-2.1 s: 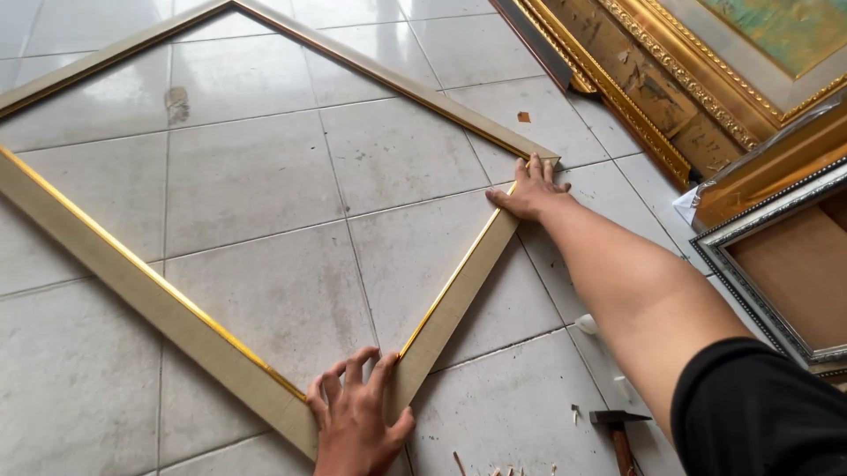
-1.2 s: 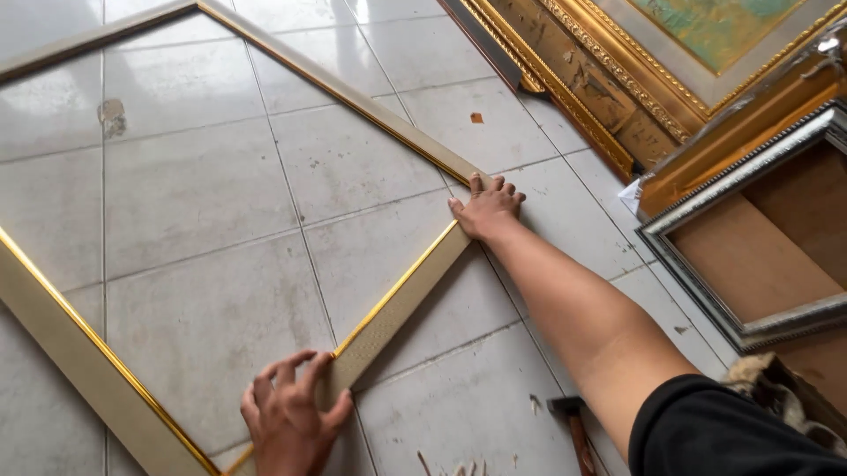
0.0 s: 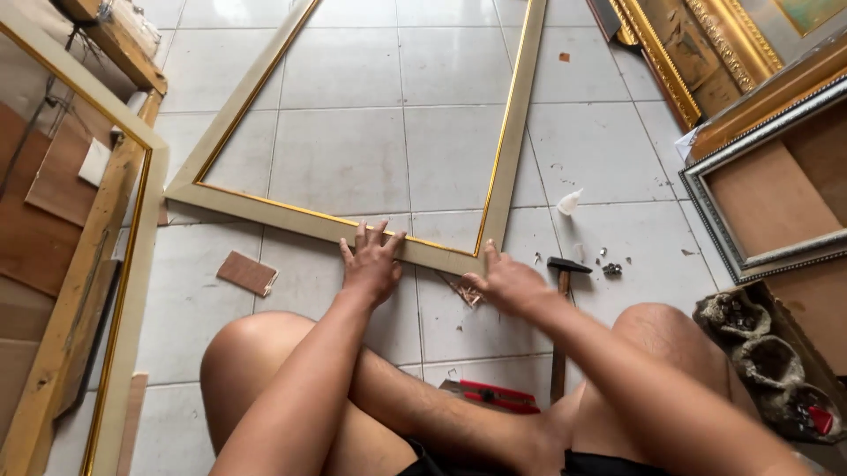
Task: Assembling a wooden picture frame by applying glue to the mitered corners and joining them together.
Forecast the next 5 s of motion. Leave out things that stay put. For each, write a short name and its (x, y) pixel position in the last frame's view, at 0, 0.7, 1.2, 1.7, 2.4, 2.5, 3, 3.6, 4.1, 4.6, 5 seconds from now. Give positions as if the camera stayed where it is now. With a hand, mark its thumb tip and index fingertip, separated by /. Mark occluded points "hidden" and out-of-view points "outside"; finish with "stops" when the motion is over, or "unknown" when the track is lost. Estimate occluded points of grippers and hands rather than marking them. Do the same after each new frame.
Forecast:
beige picture frame with gold inner trim: (318, 227) (330, 223) (338, 188) (354, 200) stops
beige picture frame with gold inner trim: (132, 311) (132, 311) (132, 311) (132, 311) (185, 287) (185, 283) (193, 289) (198, 294) (203, 272) (169, 292) (169, 292)
left hand: (395, 268)/(403, 237) (434, 273)/(420, 234) (439, 248)/(428, 213) (167, 291)/(141, 277) (146, 417)/(141, 413) (148, 414)/(141, 410) (165, 405)/(160, 397) (169, 412)/(160, 416) (171, 384)/(148, 379) (354, 246)/(344, 234) (429, 239)/(401, 211)
right hand: (465, 266)/(489, 245) (499, 251)/(492, 228) (496, 243)/(491, 221) (401, 257)/(402, 255) (212, 336)/(225, 335) (216, 336)/(227, 335) (199, 310)/(201, 305) (129, 383)/(136, 373) (141, 313)/(142, 310) (467, 199)/(460, 203) (516, 237)/(509, 232)

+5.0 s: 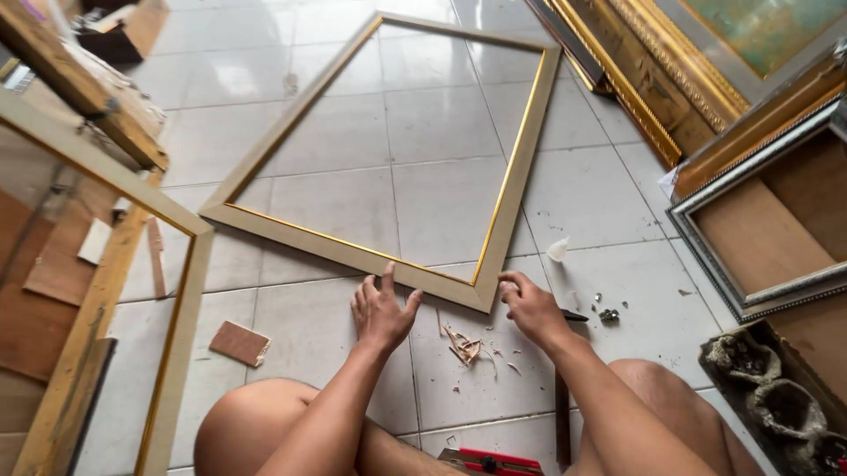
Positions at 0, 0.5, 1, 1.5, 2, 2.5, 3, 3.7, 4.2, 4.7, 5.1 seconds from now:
beige picture frame with gold inner trim: (337, 253) (328, 225) (326, 225) (329, 227) (326, 228) (325, 229) (325, 230) (328, 226) (325, 227) (327, 227) (334, 229)
left hand: (419, 293)/(390, 266) (410, 277)/(389, 242) (451, 309)/(448, 277) (456, 304)/(454, 276) (455, 307)/(454, 278) (454, 306)/(453, 277) (457, 305)/(454, 280) (456, 305)/(454, 283) (456, 311)/(466, 276) (465, 316)/(479, 285) (462, 315)/(479, 286)
right hand: (505, 286)/(499, 280) (481, 265)/(471, 247) (466, 266)/(456, 266) (467, 268)/(457, 266) (471, 270)/(460, 266) (472, 277)/(458, 268) (471, 278)/(459, 268) (473, 285)/(471, 254) (475, 291)/(473, 249) (497, 313)/(515, 267) (574, 273)/(597, 259)

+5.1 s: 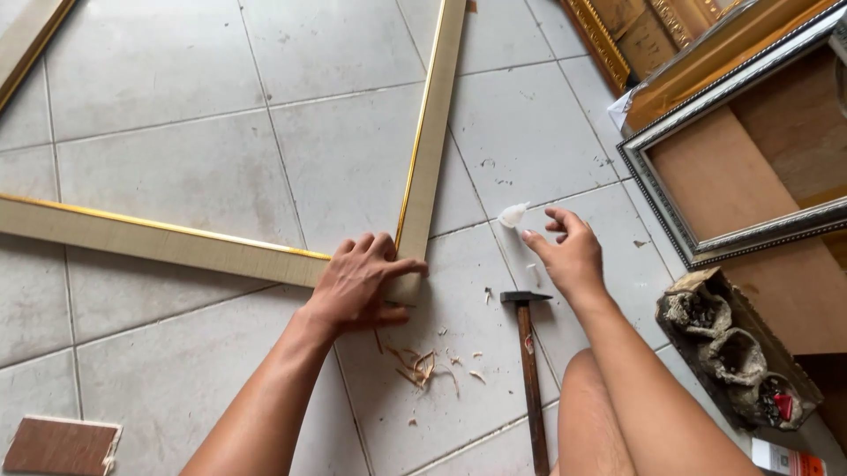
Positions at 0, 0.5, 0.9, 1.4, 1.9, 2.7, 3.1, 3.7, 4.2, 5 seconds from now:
small white glue bottle: (512, 216) (484, 280) (447, 309) (440, 315) (440, 314) (446, 312) (508, 224) (516, 224) stops
right hand: (526, 236)/(548, 213) (471, 292)/(461, 287) (442, 323)/(446, 322) (435, 331)/(440, 329) (434, 330)/(443, 332) (440, 323)/(450, 333) (502, 228)/(503, 214) (463, 306)/(462, 290) (413, 371)/(418, 375) (426, 305)/(426, 297)

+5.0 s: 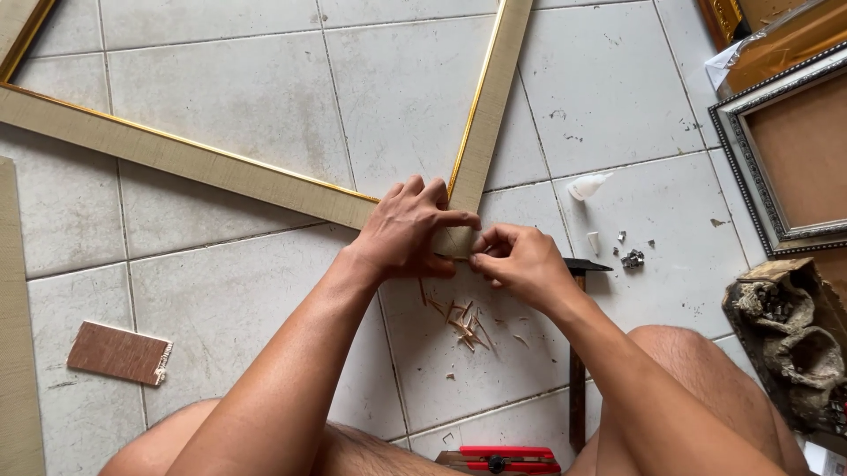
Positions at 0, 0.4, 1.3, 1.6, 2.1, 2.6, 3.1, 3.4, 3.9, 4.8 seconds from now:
beige picture frame with gold inner trim: (218, 169) (221, 168) (222, 170) (222, 169) (223, 168) (221, 169) (223, 171) (232, 191) stops
thin wood sliver: (462, 259) (461, 261) (463, 262) (476, 287) hidden hidden hidden hidden hidden hidden
left hand: (447, 268)/(471, 224) (446, 268)/(471, 226) (444, 265)/(471, 224) (443, 265)/(472, 222) (456, 271)/(472, 223) (474, 260)/(476, 214) (432, 266)/(424, 215) (453, 270)/(438, 230) (451, 266)/(434, 234) (452, 269)/(439, 229)
right hand: (475, 263)/(475, 255) (474, 264)/(473, 255) (473, 271)/(482, 255) (485, 288)/(485, 280) (481, 235)/(487, 268) (494, 242)/(497, 280) (503, 212)/(498, 211) (482, 216)/(500, 208) (472, 212)/(490, 213) (565, 205)/(577, 220)

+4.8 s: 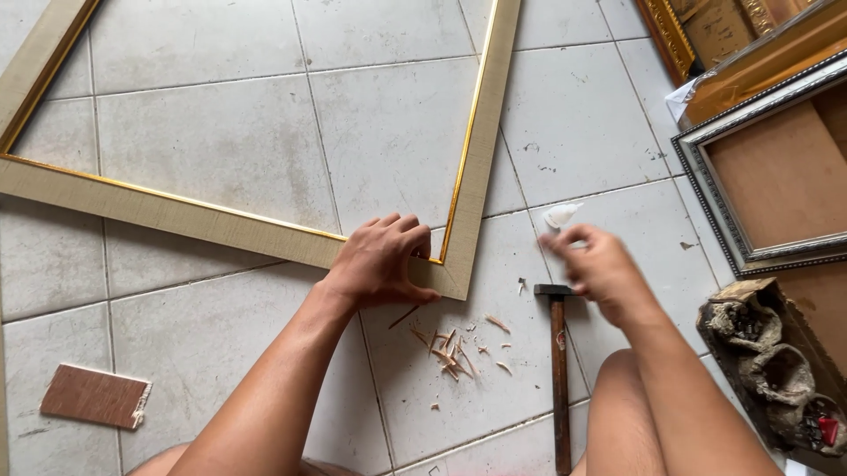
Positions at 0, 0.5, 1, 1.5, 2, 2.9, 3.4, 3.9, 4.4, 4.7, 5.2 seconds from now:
small white glue bottle: (560, 216) (549, 212) (478, 284) (474, 286) (477, 285) (477, 282) (479, 284) (483, 288) (545, 216) (562, 200) (560, 200)
left hand: (432, 299)/(419, 259) (434, 300)/(420, 259) (435, 297)/(421, 259) (434, 297)/(421, 257) (434, 297)/(422, 257) (436, 296)/(421, 257) (436, 297)/(421, 257) (441, 298)/(422, 256) (479, 319)/(440, 253) (416, 253)/(396, 236) (403, 218)/(388, 234)
right hand: (539, 234)/(552, 247) (533, 210)/(530, 204) (470, 300)/(475, 302) (466, 302)/(480, 315) (466, 300)/(480, 313) (469, 293)/(477, 298) (472, 296)/(480, 301) (476, 301)/(483, 305) (534, 208)/(527, 224) (549, 208)/(559, 196) (453, 179)/(444, 179)

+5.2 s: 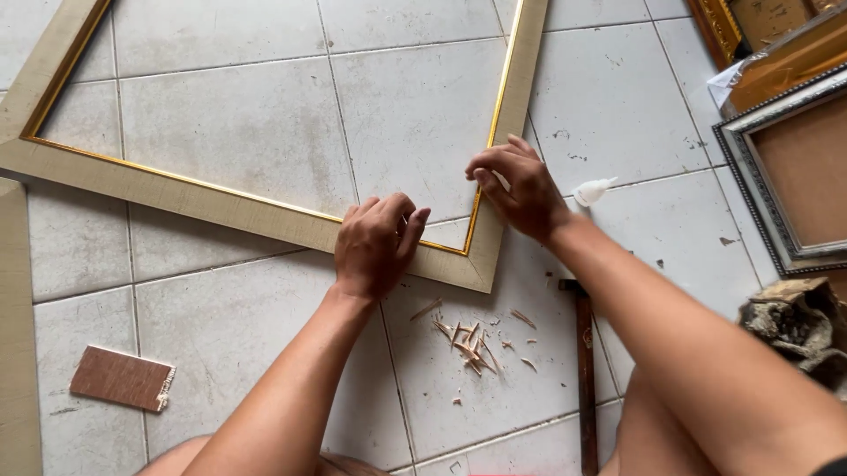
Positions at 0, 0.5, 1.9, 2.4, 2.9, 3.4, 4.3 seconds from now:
right hand: (477, 170)/(467, 169) (451, 183)/(475, 192) stops

